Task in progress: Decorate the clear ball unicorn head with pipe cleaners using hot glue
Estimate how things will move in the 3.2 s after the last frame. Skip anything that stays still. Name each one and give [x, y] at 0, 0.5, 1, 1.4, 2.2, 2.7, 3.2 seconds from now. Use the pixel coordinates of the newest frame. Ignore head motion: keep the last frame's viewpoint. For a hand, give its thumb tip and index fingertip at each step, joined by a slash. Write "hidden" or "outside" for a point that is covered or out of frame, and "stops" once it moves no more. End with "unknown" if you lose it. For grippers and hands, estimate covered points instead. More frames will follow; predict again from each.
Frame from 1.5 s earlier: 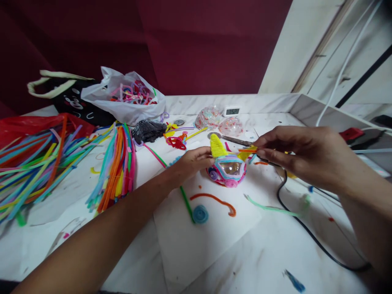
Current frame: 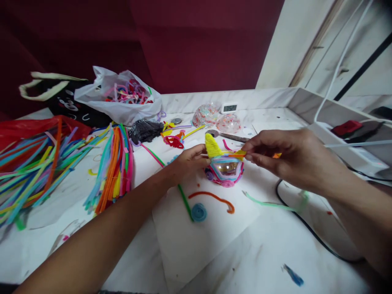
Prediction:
yellow hot glue gun: [277, 155] [277, 155] [277, 155] [277, 155] [277, 155] [276, 150] [280, 120]
long orange pipe cleaner: [239, 154] [232, 165] [230, 166] [230, 165] [296, 188] stops
left hand: [215, 162]/[219, 151] [216, 163]/[220, 153] [218, 164]/[221, 152] [218, 162]/[223, 153] [224, 187]/[225, 155] [225, 186]/[224, 155] [224, 181]/[220, 153]
right hand: [250, 157]/[246, 157] [242, 166]/[237, 163] [238, 168]/[234, 166] [240, 168]/[234, 165] [317, 178]/[305, 175] [274, 154]/[283, 156] [276, 136]/[283, 135]

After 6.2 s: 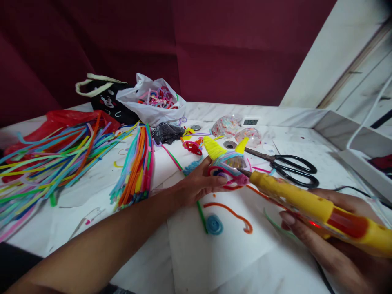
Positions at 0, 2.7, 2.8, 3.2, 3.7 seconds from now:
left hand: [228, 181]/[231, 158] [230, 184]/[233, 163] [229, 182]/[232, 162] [229, 182]/[232, 165] [229, 180]/[232, 166]

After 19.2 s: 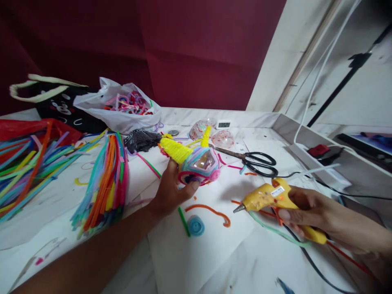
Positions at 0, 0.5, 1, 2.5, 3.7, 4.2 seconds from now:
clear ball unicorn head with yellow ears: [199, 164] [199, 162] [199, 164] [208, 179] stops
yellow hot glue gun: [274, 198] [242, 180] [232, 181] stops
long orange pipe cleaner: [271, 215] [271, 215] [234, 197] [225, 179] [212, 183] [212, 185]
left hand: [199, 181]/[191, 159] [199, 178]/[190, 159] [198, 181]/[190, 161] [206, 196]/[202, 168] [206, 199]/[205, 174] [207, 200]/[206, 174]
right hand: [277, 215]/[280, 211] [243, 186]/[243, 181] [243, 199]/[243, 205] [236, 184]/[231, 181] [225, 185]/[224, 183] [225, 185]/[223, 185]

